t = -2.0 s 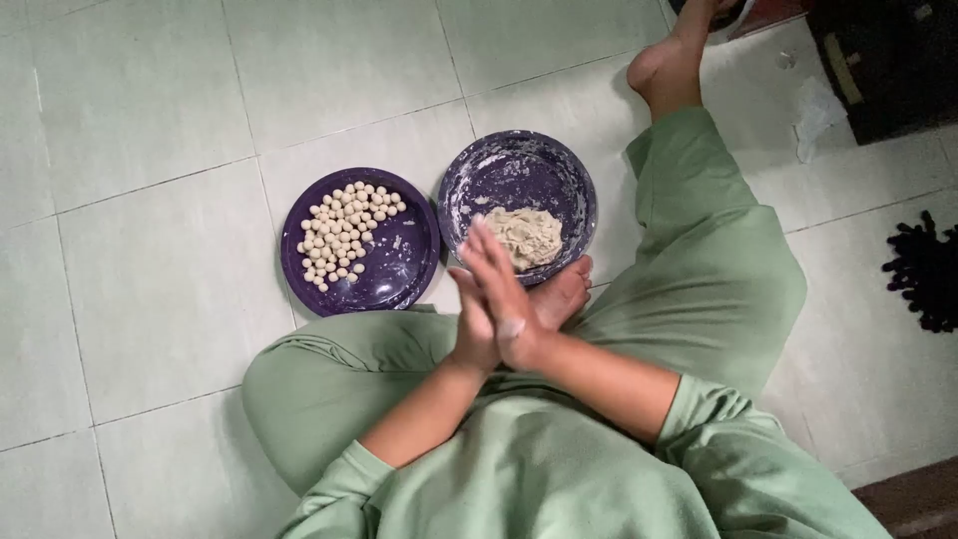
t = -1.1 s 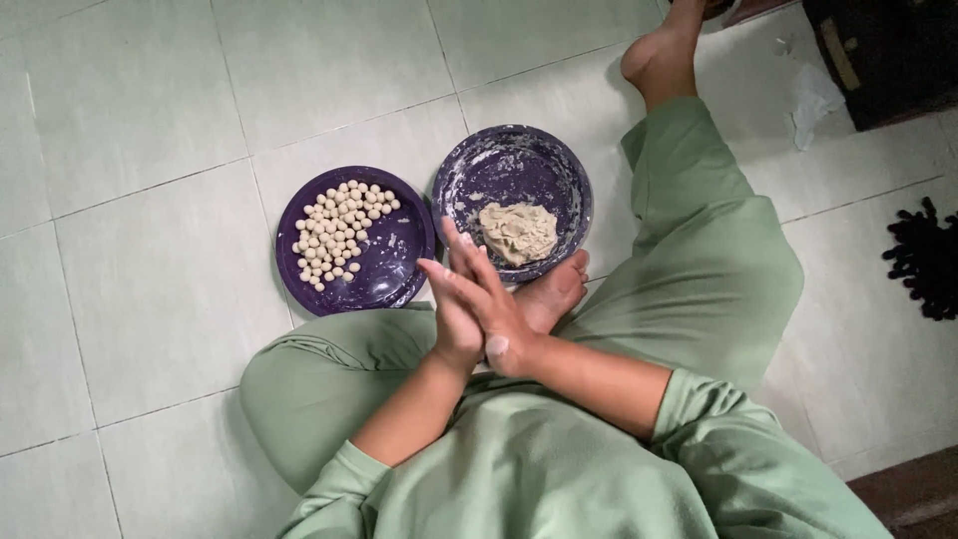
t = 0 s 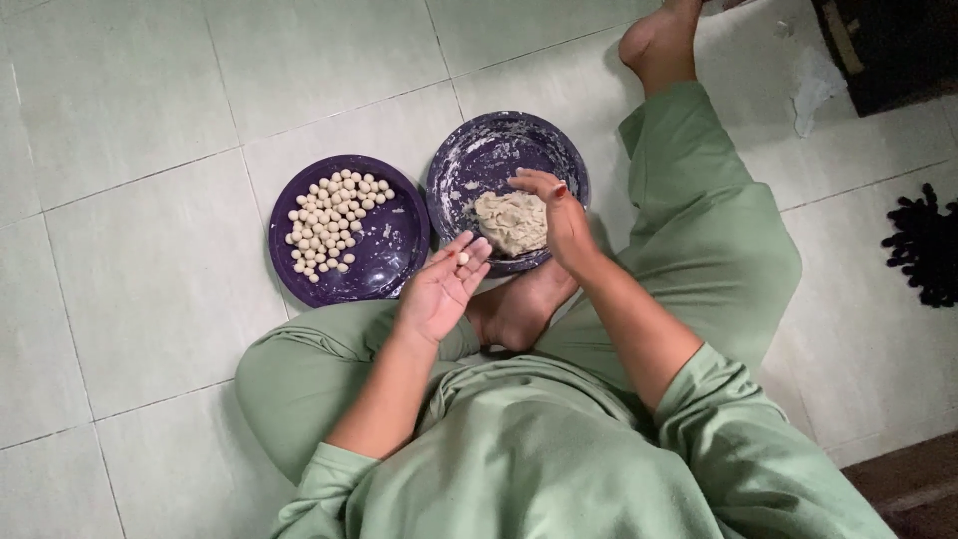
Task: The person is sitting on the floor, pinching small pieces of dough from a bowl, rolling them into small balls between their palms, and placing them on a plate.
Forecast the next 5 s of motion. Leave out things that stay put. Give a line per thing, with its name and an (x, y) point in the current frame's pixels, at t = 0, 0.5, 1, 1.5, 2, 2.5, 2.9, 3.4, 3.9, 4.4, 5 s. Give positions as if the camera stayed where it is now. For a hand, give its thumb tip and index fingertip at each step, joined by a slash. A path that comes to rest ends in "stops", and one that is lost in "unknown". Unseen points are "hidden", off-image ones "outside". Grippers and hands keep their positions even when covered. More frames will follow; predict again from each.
small dough ball: (463, 258) (410, 265) hidden hidden hidden hidden hidden hidden hidden hidden hidden
left hand: (456, 254)/(468, 232) (400, 248)/(413, 252) (351, 233)/(331, 217) (358, 230)/(353, 217) (360, 221)/(364, 215) (367, 224)/(372, 216) (422, 243)/(425, 232) (458, 258)/(460, 258) (467, 265)/(466, 260) (465, 260)/(470, 263) (450, 245)/(471, 257)
right hand: (568, 186)/(509, 180) (573, 196)/(540, 206) (547, 205)/(535, 212) (528, 225)/(530, 196) (528, 212)/(526, 199) (540, 196)/(534, 191) (509, 220)/(506, 212) (464, 286)/(463, 252) (482, 262)/(478, 262) (475, 267)/(475, 258) (466, 265)/(468, 251)

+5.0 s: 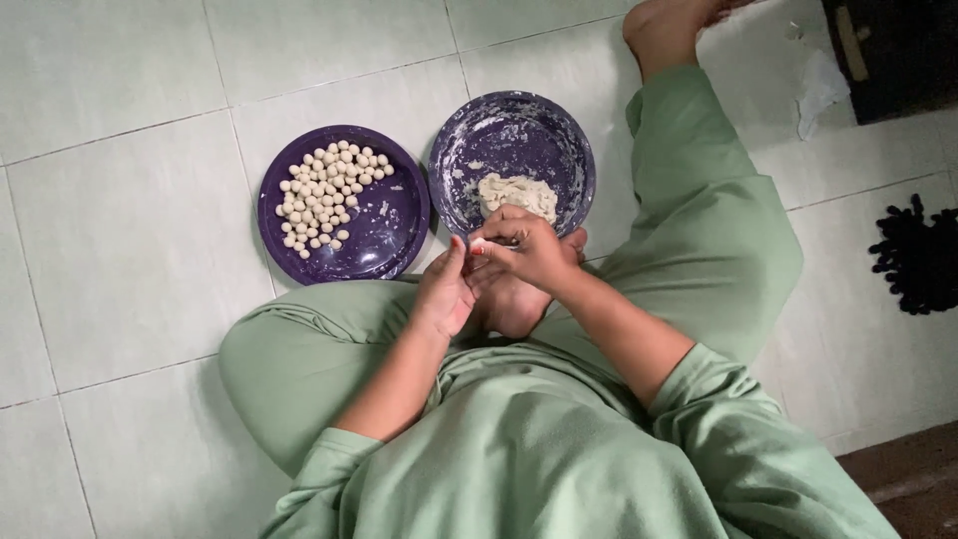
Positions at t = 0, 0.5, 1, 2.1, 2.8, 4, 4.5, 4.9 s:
left hand: (455, 230)/(476, 244) (418, 228)/(455, 226) (482, 232)/(495, 240) (448, 239)/(495, 231) (450, 243)/(477, 217) (448, 293)/(452, 219) (424, 276)/(450, 209) (407, 267)/(462, 218)
right hand: (472, 252)/(474, 237) (463, 248)/(444, 207) (467, 276)/(427, 219) (475, 268)/(448, 201) (494, 261)/(461, 205) (527, 287)/(470, 205) (429, 272)/(446, 206) (501, 308)/(437, 226)

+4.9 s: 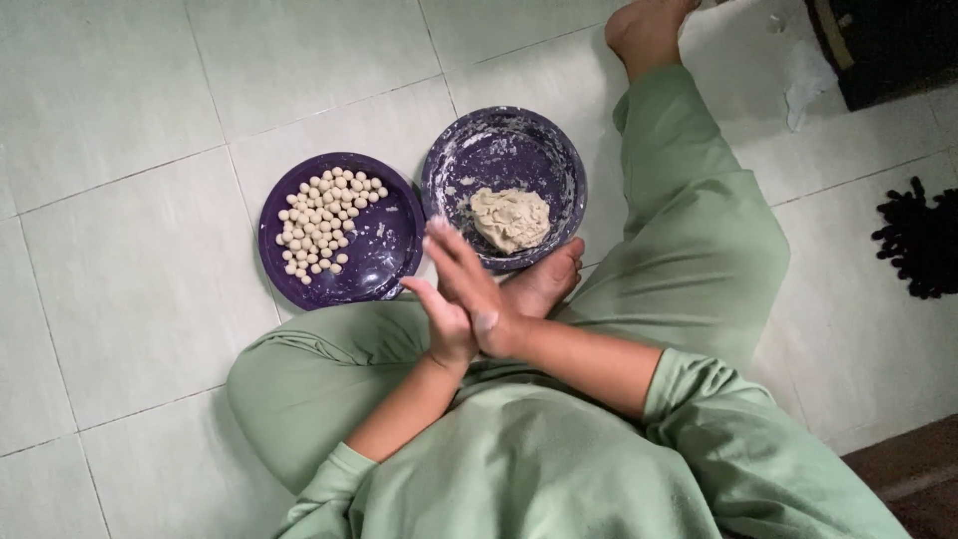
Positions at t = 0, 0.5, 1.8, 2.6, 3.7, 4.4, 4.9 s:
left hand: (399, 284)/(452, 233) (398, 259)/(463, 230) (379, 226)/(370, 216) (377, 224)/(374, 212) (411, 237)/(407, 228) (455, 261)/(451, 242) (455, 262)/(460, 261)
right hand: (490, 319)/(425, 243) (467, 296)/(423, 237) (538, 204)/(535, 200) (493, 226)/(484, 198) (481, 237)/(484, 231) (468, 260)/(463, 252) (463, 268)/(459, 254)

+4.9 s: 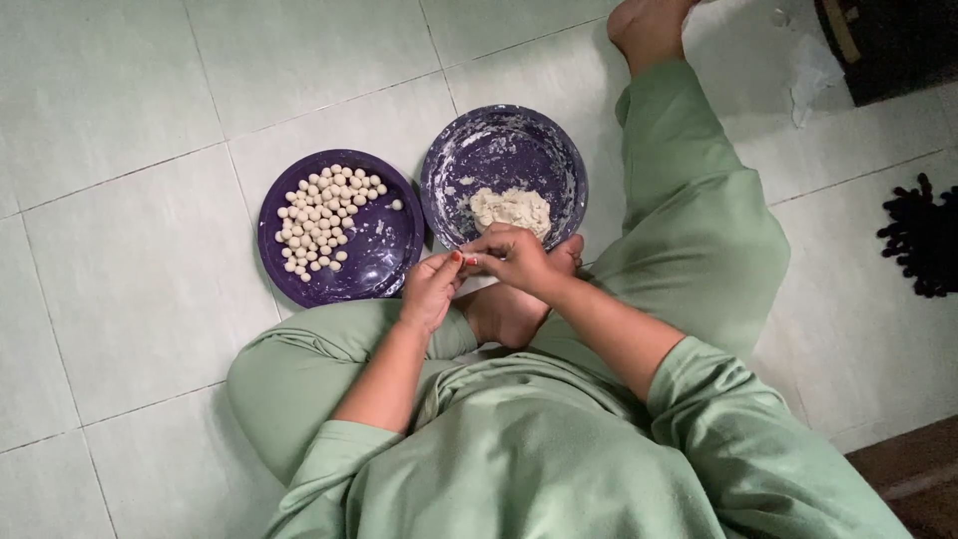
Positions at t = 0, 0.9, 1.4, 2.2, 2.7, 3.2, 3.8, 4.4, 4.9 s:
left hand: (459, 256)/(465, 255) (457, 249)/(463, 258) (467, 259)/(465, 250) (463, 259)/(458, 248) (420, 239)/(452, 239) (417, 261)/(450, 222) (421, 257)/(457, 220) (441, 269)/(477, 223) (435, 266)/(465, 222)
right hand: (467, 262)/(464, 249) (474, 261)/(462, 248) (465, 265)/(462, 251) (468, 272)/(466, 258) (466, 257)/(453, 226) (468, 288)/(441, 222) (480, 275)/(451, 223) (522, 229)/(479, 190) (535, 253)/(479, 187)

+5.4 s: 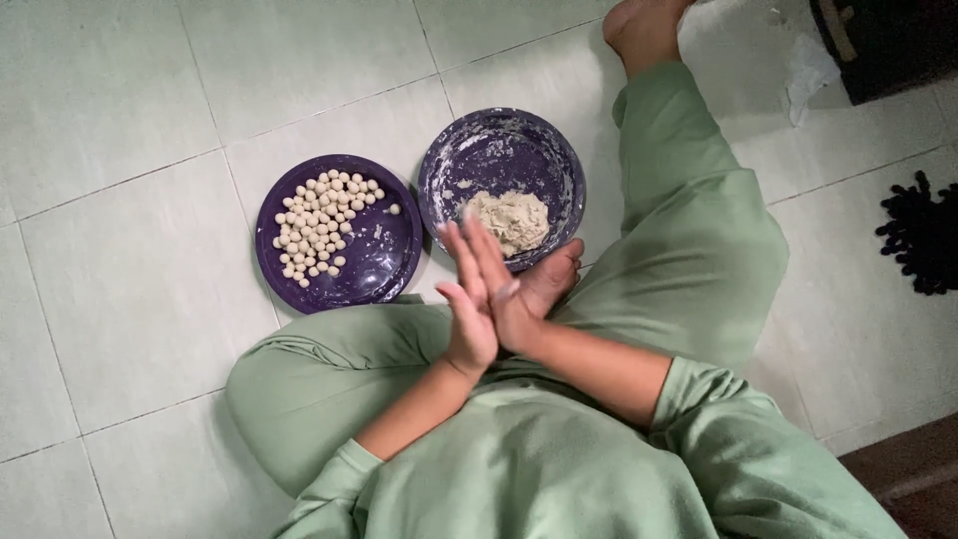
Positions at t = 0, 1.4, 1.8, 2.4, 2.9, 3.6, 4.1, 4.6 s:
small dough piece: hidden hidden hidden hidden hidden hidden (518, 191) (460, 264)
left hand: (423, 275)/(454, 222) (429, 251)/(475, 237) (414, 243)/(448, 243) (317, 220)/(338, 202) (381, 247)/(395, 246) (386, 244)/(403, 243) (389, 245)/(405, 242) (401, 227)/(444, 221)
right hand: (511, 277)/(472, 212) (490, 275)/(432, 215) (469, 250)/(450, 209) (495, 219)/(486, 194) (514, 228)/(508, 198) (506, 207)/(499, 203) (516, 195)/(513, 191) (463, 255)/(465, 251)

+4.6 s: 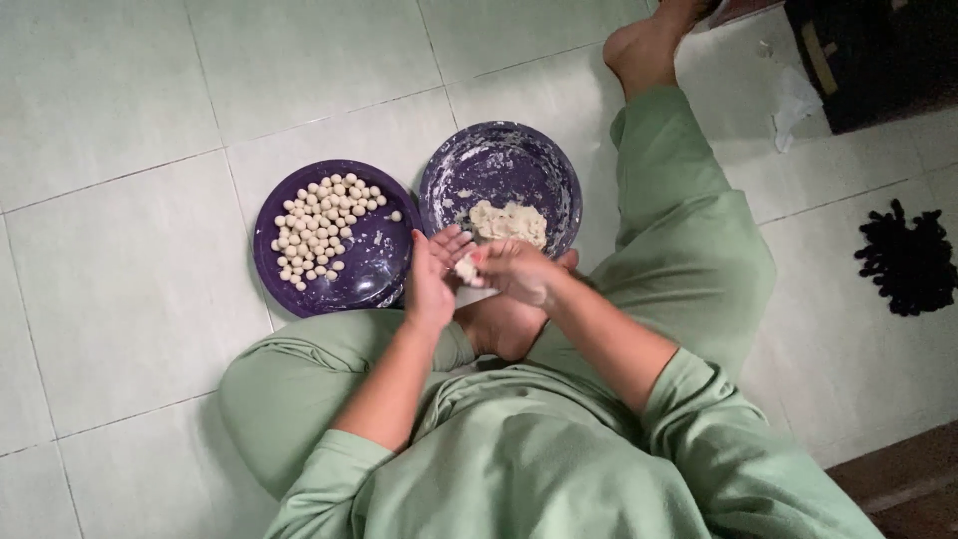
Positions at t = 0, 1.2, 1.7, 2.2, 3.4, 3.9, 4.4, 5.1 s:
left hand: (409, 230)/(451, 225) (470, 269)/(480, 236) (466, 249)/(458, 224) (438, 258)/(474, 223) (430, 264)/(458, 220) (430, 265)/(464, 228) (419, 260)/(452, 207) (413, 261)/(449, 197)
right hand: (469, 259)/(471, 256) (489, 292)/(442, 232) (496, 298)/(446, 240) (504, 285)/(455, 230) (479, 286)/(442, 229) (493, 276)/(451, 212) (505, 283)/(460, 203) (543, 297)/(468, 204)

